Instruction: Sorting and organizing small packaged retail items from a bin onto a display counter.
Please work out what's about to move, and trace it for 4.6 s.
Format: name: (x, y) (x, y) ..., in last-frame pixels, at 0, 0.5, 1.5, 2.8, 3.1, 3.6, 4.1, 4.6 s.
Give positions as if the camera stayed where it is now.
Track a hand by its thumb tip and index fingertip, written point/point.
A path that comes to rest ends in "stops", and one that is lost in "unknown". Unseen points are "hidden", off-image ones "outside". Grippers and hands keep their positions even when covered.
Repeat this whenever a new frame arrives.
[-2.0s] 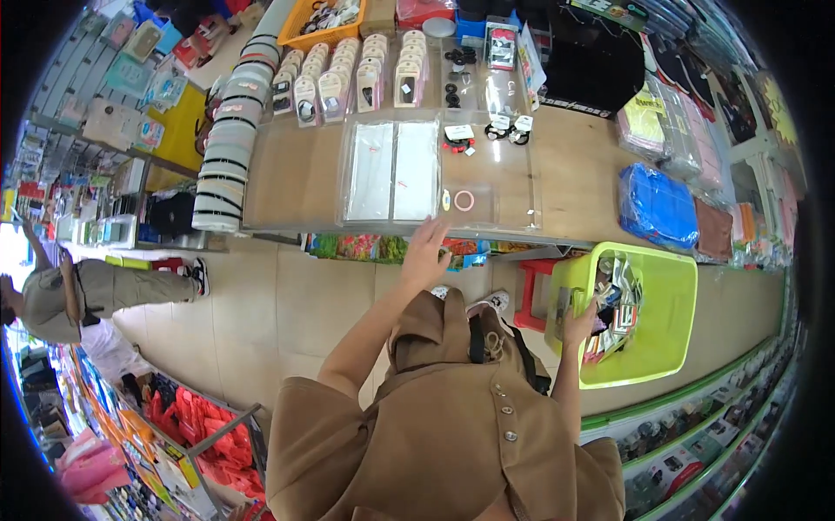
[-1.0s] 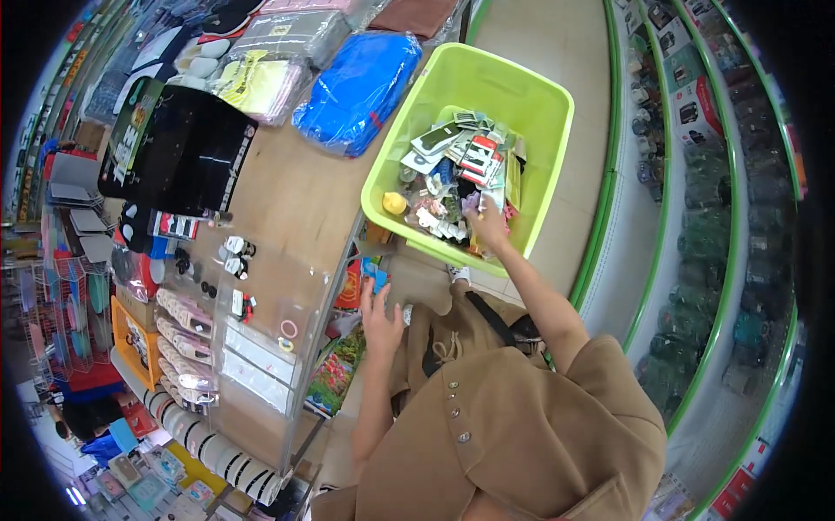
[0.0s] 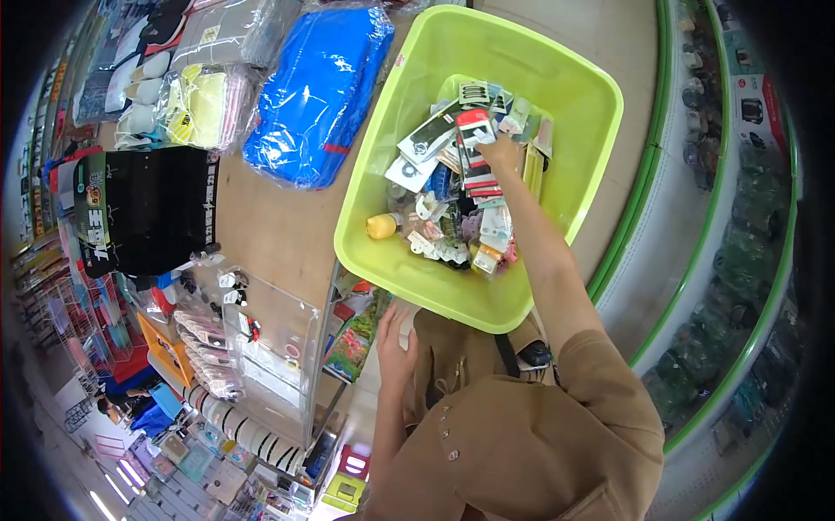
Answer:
red hairpin packet: (476, 138) (480, 148) (486, 247) (298, 417) (283, 405) (236, 366) (205, 307) (182, 239)
red hairpin packet: (480, 169) (480, 169) (479, 249) (320, 352) (313, 356) (283, 337) (276, 329) (295, 334)
red hairpin packet: (483, 188) (483, 188) (484, 283) (364, 378) (350, 375) (311, 347) (297, 342) (311, 350)
green and yellow packet: hidden hidden hidden (269, 423) (264, 414) (238, 381) (230, 371) (245, 366)
white and pink packet: hidden hidden (427, 254) (284, 434) (282, 426) (252, 393) (241, 384) (254, 380)
left hand: (411, 332)/(406, 313) (421, 338)/(415, 319) (440, 295)/(448, 265) (321, 436)/(299, 425) (305, 423)/(289, 414) (261, 383)/(256, 378) (248, 370)/(244, 368) (260, 370)/(257, 367)
right hand: (476, 148)/(498, 143) (485, 161)/(506, 152) (493, 267)/(490, 242) (317, 428)/(306, 418) (295, 410)/(287, 401) (253, 381)/(228, 339) (218, 324)/(203, 293) (192, 253)/(178, 227)

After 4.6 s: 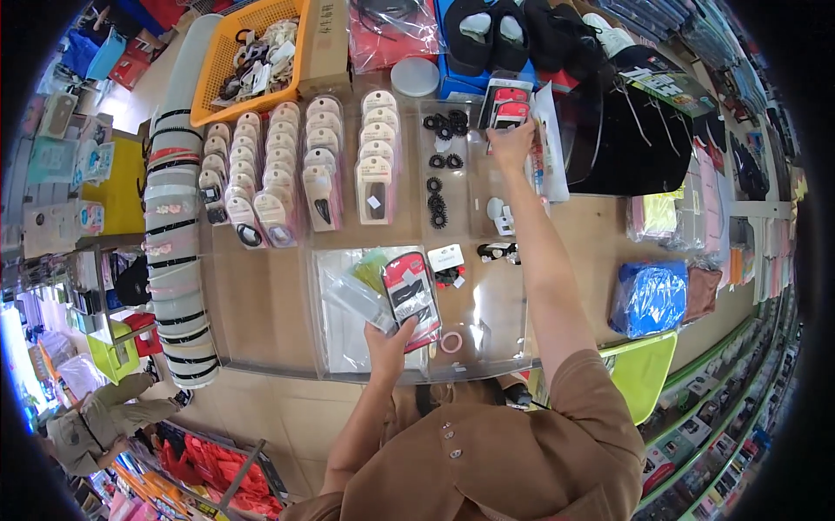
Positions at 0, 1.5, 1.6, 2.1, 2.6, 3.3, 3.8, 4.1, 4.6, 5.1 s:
red hairpin packet: (411, 297) (397, 297) (395, 298) (411, 277) (467, 258) (509, 139) (506, 135) (509, 131) (510, 128) (511, 122)
red hairpin packet: (420, 335) (407, 332) (406, 333) (421, 318) (437, 293) (415, 294) (415, 292) (410, 295) stops
green and yellow packet: (373, 274) (359, 274) (358, 275) (372, 254) (399, 243) (371, 259) (374, 258) (367, 262) stops
white and pink packet: (360, 300) (350, 301) (349, 302) (360, 282) (378, 271) (354, 285) (357, 282) (352, 286) stops
left hand: (412, 320)/(396, 302) (401, 317)/(385, 302) (399, 317)/(385, 304) (412, 304)/(396, 284) (430, 292)/(420, 273) (400, 303)/(388, 287) (403, 298)/(392, 283) (398, 300)/(387, 285) stops
right hand: (489, 129)/(532, 117) (483, 117)/(485, 105) (481, 121)/(481, 109) (448, 182)/(453, 162) (473, 262)/(485, 231) (519, 138)/(529, 126) (491, 143)/(485, 136) (493, 141)/(490, 136) (493, 132)/(492, 128) (492, 133)/(492, 134)

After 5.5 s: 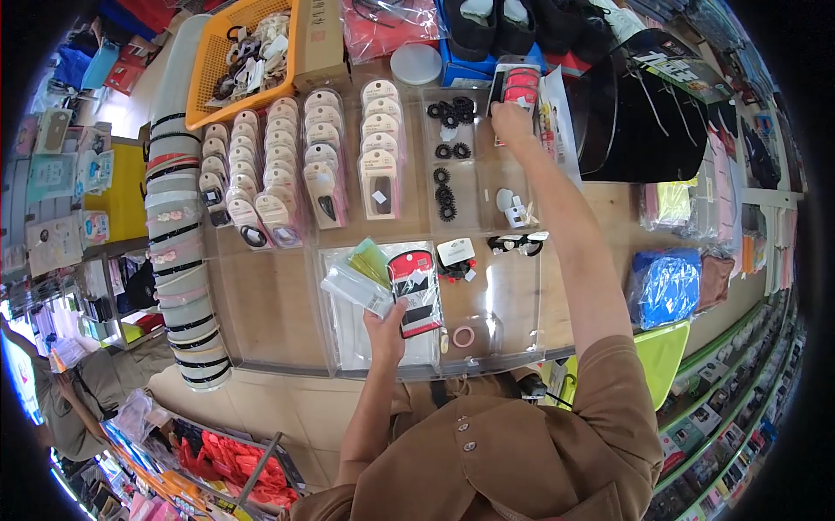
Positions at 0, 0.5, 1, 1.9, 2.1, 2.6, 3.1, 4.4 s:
red hairpin packet: (519, 102) (518, 101) (518, 100) (519, 103) (514, 115) (515, 124) (515, 113) (518, 105)
right hand: (496, 113)/(498, 115) (500, 113)/(498, 105) (496, 104)/(496, 101) (491, 99)/(499, 86) (504, 88)/(519, 73) (525, 83)/(524, 78) (494, 131)/(491, 125) (499, 116)/(494, 105)

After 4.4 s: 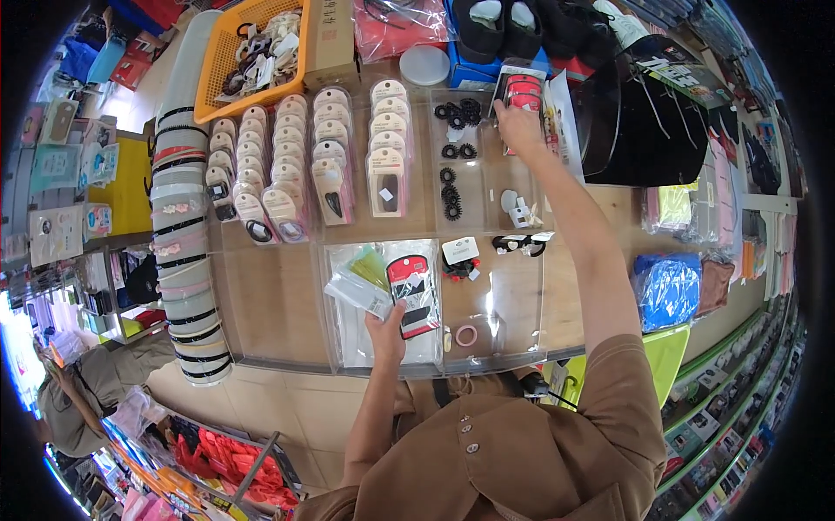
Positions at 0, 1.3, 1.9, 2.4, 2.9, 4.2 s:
red hairpin packet: (414, 297) (448, 278) (530, 120) (517, 130) (518, 122) (523, 121)
green and yellow packet: (370, 270) (400, 244) (391, 276) (393, 280) stops
white and pink packet: (359, 293) (379, 266) (361, 283) (366, 287) stops
left hand: (402, 303)/(387, 289) (430, 285)/(416, 265) (392, 290)/(389, 280) (395, 293)/(390, 283) (392, 295)/(387, 284) (393, 298)/(389, 291)
right hand: (504, 118)/(499, 107) (461, 267)/(457, 247) (542, 118)/(551, 111) (534, 117)/(539, 111) (500, 131)/(501, 130) (497, 123)/(497, 110)

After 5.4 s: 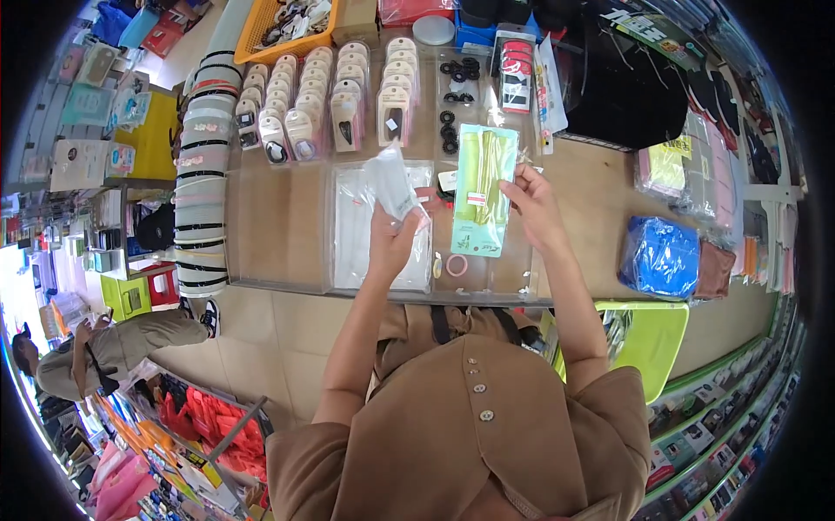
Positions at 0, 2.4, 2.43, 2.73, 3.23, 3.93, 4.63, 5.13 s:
green and yellow packet: (484, 190) (303, 273) (301, 273) (326, 280) (471, 331) (554, 361) (565, 350) (560, 352)
white and pink packet: (394, 185) (275, 292) (276, 293) (301, 296) (462, 349) (569, 371) (582, 344) (582, 344)
left hand: (415, 208)/(412, 183) (280, 304)/(277, 284) (279, 303)/(276, 283) (309, 311)/(302, 277) (461, 370)/(473, 330) (565, 381)/(579, 364) (600, 316)/(612, 302) (604, 311)/(612, 294)
right hand: (501, 182)/(501, 178) (298, 291)/(296, 277) (296, 291)/(296, 276) (302, 309)/(321, 271) (465, 361)/(502, 343) (571, 372)/(578, 373) (581, 362)/(591, 363) (606, 331)/(599, 330)

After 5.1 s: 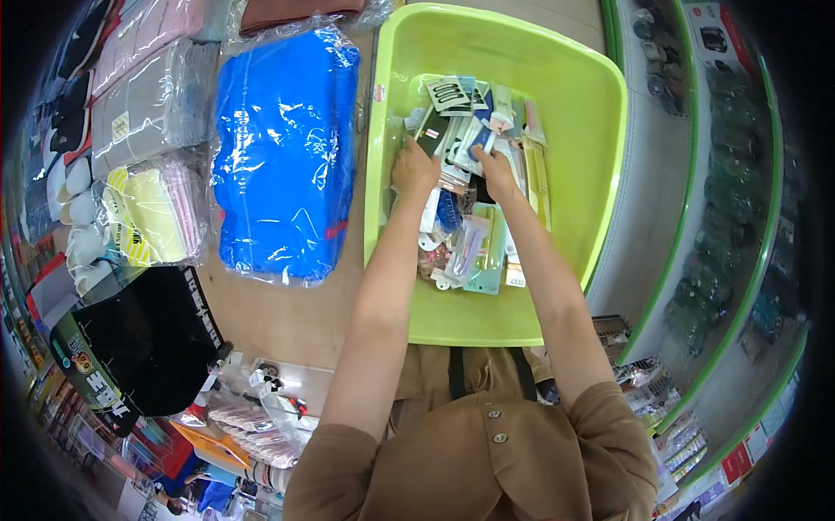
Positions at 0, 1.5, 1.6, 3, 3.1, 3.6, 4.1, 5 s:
packaged blue comb: (476, 143) (601, 272) (587, 312) (439, 515) (434, 514) (389, 513) (348, 458) (341, 474)
bunch of packaged combs: (436, 137) (513, 293) (509, 328) (450, 501) (448, 502) (410, 503) (408, 503) (378, 501)
left hand: (434, 158)/(407, 139) (509, 309)/(494, 280) (505, 336)/(493, 309) (459, 506)/(446, 494) (457, 507)/(443, 495) (419, 508)/(409, 496) (414, 511)/(404, 497) (386, 508)/(380, 495)
right hand: (471, 149)/(472, 148) (574, 317)/(579, 272) (572, 348)/(572, 299) (460, 507)/(455, 504) (452, 506)/(447, 504) (398, 507)/(396, 506) (358, 457)/(349, 450) (348, 473)/(340, 468)

